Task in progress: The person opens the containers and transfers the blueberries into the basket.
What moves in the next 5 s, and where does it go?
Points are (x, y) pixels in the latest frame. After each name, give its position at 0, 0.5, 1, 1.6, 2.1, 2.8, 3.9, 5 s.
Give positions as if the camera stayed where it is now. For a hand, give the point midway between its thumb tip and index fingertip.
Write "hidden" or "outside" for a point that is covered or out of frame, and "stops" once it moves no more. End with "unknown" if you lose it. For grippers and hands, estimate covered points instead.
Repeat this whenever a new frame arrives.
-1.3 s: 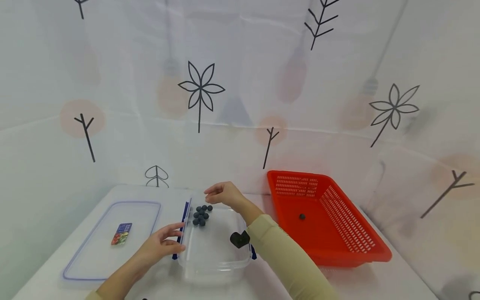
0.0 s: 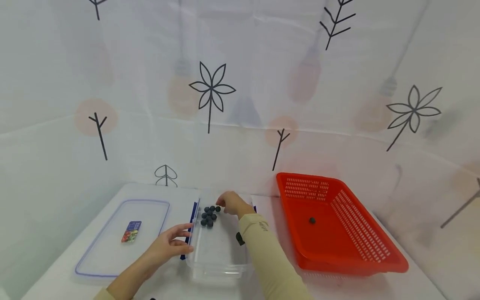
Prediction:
blueberry: (218, 209) (218, 212) (218, 217) (213, 197) (224, 187) (279, 185) (310, 197) hidden
right hand: (227, 210) (226, 215) (226, 219) (221, 199) (231, 191) (285, 188) (318, 199) (323, 210)

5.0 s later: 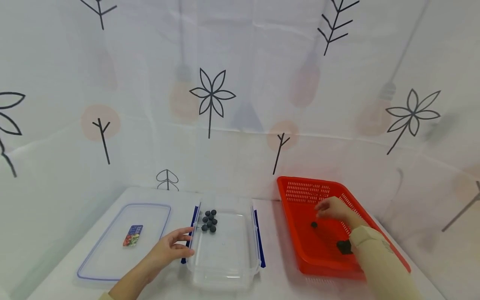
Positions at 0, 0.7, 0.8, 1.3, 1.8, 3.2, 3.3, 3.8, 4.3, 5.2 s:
right hand: (324, 214) (312, 195) (309, 195) (292, 194) (275, 197) (226, 201) (224, 201) (218, 205) (218, 217) (220, 235)

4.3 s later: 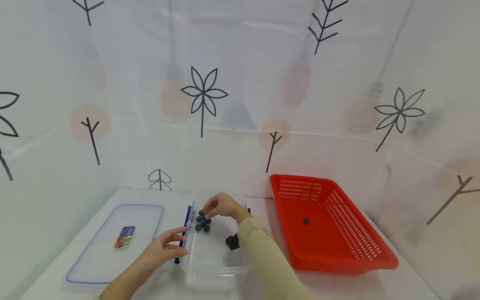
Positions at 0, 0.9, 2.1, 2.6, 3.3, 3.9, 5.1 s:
blueberry: (206, 228) (206, 233) (224, 180) (253, 175) (297, 179) (313, 194) (323, 212)
right hand: (212, 216) (214, 234) (231, 183) (260, 177) (305, 182) (321, 196) (311, 192)

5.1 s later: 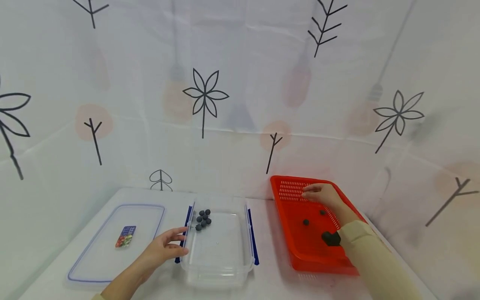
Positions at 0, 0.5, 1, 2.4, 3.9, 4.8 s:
blueberry: (209, 221) (209, 221) (209, 221) (209, 221) (208, 225) (216, 183)
right hand: (310, 192) (290, 188) (267, 189) (213, 201) (215, 227) (223, 186)

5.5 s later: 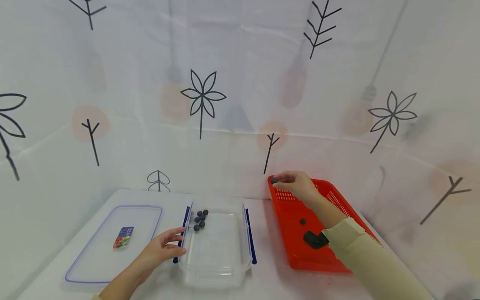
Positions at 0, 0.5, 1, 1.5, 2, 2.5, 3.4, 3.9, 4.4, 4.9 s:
blueberry: (274, 180) (301, 190) (315, 205) (318, 213) (321, 232) stops
right hand: (281, 183) (309, 192) (324, 208) (328, 215) (311, 197) (278, 190) (230, 198) (216, 203) (210, 212) (211, 224)

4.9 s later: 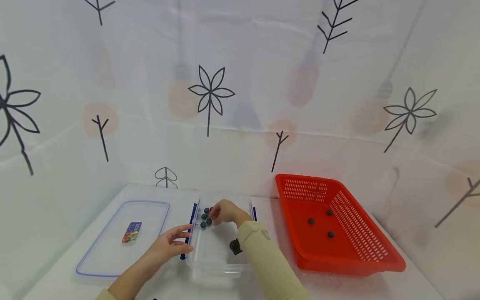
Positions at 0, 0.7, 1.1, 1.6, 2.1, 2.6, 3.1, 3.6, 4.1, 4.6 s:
blueberry: (209, 222) (208, 228) (204, 218) (211, 201) (238, 190) (280, 190) (308, 194) (324, 203) (324, 221) (324, 221)
right hand: (218, 222) (215, 229) (211, 221) (217, 202) (245, 191) (286, 192) (315, 195) (330, 205) (332, 205) (315, 194)

